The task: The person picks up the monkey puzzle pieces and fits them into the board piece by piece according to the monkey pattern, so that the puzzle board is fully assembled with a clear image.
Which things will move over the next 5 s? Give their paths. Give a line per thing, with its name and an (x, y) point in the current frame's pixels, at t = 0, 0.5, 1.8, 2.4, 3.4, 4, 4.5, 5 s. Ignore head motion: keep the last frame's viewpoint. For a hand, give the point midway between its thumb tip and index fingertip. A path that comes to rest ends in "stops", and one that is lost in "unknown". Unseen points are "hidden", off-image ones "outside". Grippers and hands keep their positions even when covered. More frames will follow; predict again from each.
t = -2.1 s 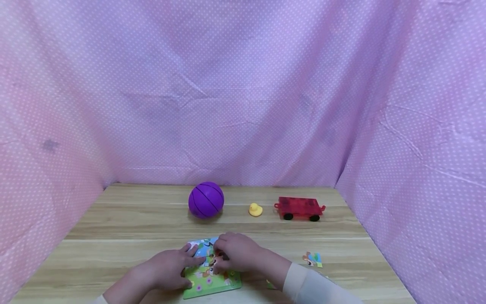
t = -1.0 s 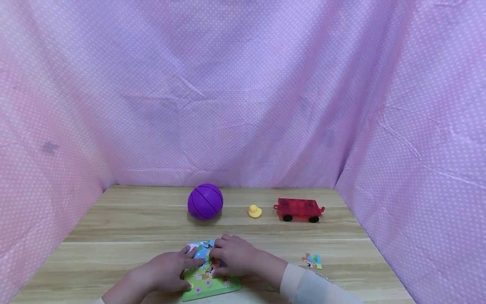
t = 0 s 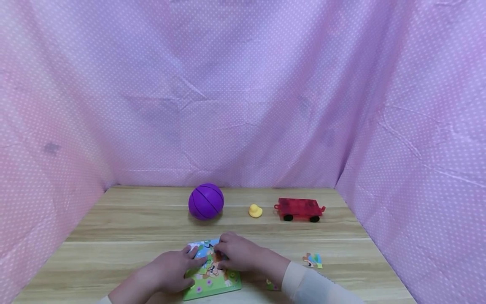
blue and green puzzle piece with monkey eye: (314, 260) (314, 260) (314, 260) (314, 260) (314, 260) (312, 259) (301, 250) (289, 247)
right hand: (213, 264) (212, 267) (211, 269) (212, 273) (273, 246) (316, 257) (307, 253) (294, 247)

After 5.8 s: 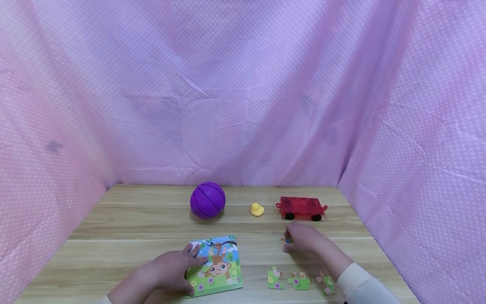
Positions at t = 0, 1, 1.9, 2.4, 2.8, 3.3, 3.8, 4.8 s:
blue and green puzzle piece with monkey eye: (288, 241) (245, 248) (224, 255) (225, 262) (228, 261) (230, 261) (230, 261) hidden
green corner puzzle piece with flowers: (276, 279) (276, 279) (276, 279) hidden hidden hidden (273, 281) (225, 268)
right hand: (284, 248) (240, 255) (219, 268) (219, 275) (217, 286) (255, 285) (265, 284) (219, 273)

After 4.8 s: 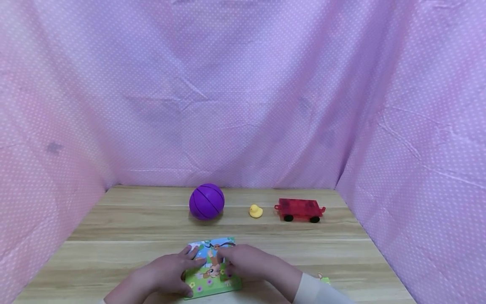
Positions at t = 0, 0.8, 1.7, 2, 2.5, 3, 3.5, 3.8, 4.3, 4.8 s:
green corner puzzle piece with flowers: (224, 268) (205, 276) (193, 278) (193, 280) (195, 282) (195, 283) stops
left hand: (197, 282) (194, 275) (194, 277) (193, 280) (194, 278) (193, 273) (193, 273) (194, 274) (196, 274) (198, 274)
right hand: (218, 274) (209, 279) (193, 282) (192, 281) (202, 294) (202, 300) (202, 303) outside (238, 285) (286, 282)

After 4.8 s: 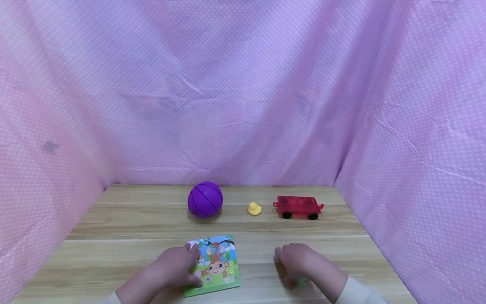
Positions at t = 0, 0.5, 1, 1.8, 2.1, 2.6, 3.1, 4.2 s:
green edge puzzle piece with monkey chin: (298, 280) (296, 279) (272, 265) (229, 264) (218, 269) (209, 276) (207, 279) (210, 282)
right hand: (284, 280) (284, 279) (265, 265) (224, 269) (213, 277) (204, 281) (202, 282) (207, 302)

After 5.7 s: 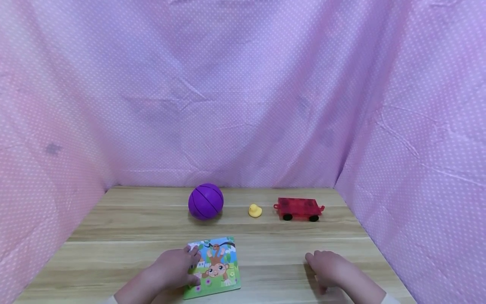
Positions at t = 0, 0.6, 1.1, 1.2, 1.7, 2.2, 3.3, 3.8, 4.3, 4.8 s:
green corner puzzle piece with monkey arm: (322, 285) (288, 271) (252, 266) (247, 266) (231, 270) (228, 277) stops
right hand: (318, 283) (284, 278) (248, 266) (242, 266) (227, 269) (223, 275) (224, 276) (223, 275) (222, 276) (220, 287)

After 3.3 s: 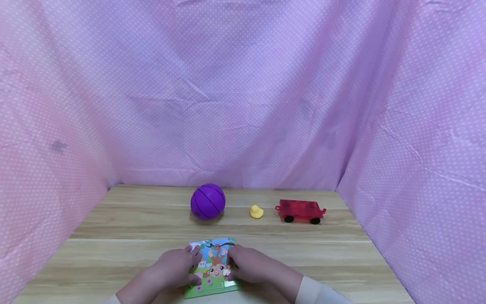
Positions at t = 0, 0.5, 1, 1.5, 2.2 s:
right hand: (225, 276) (224, 275) (223, 276) (221, 286) (229, 302)

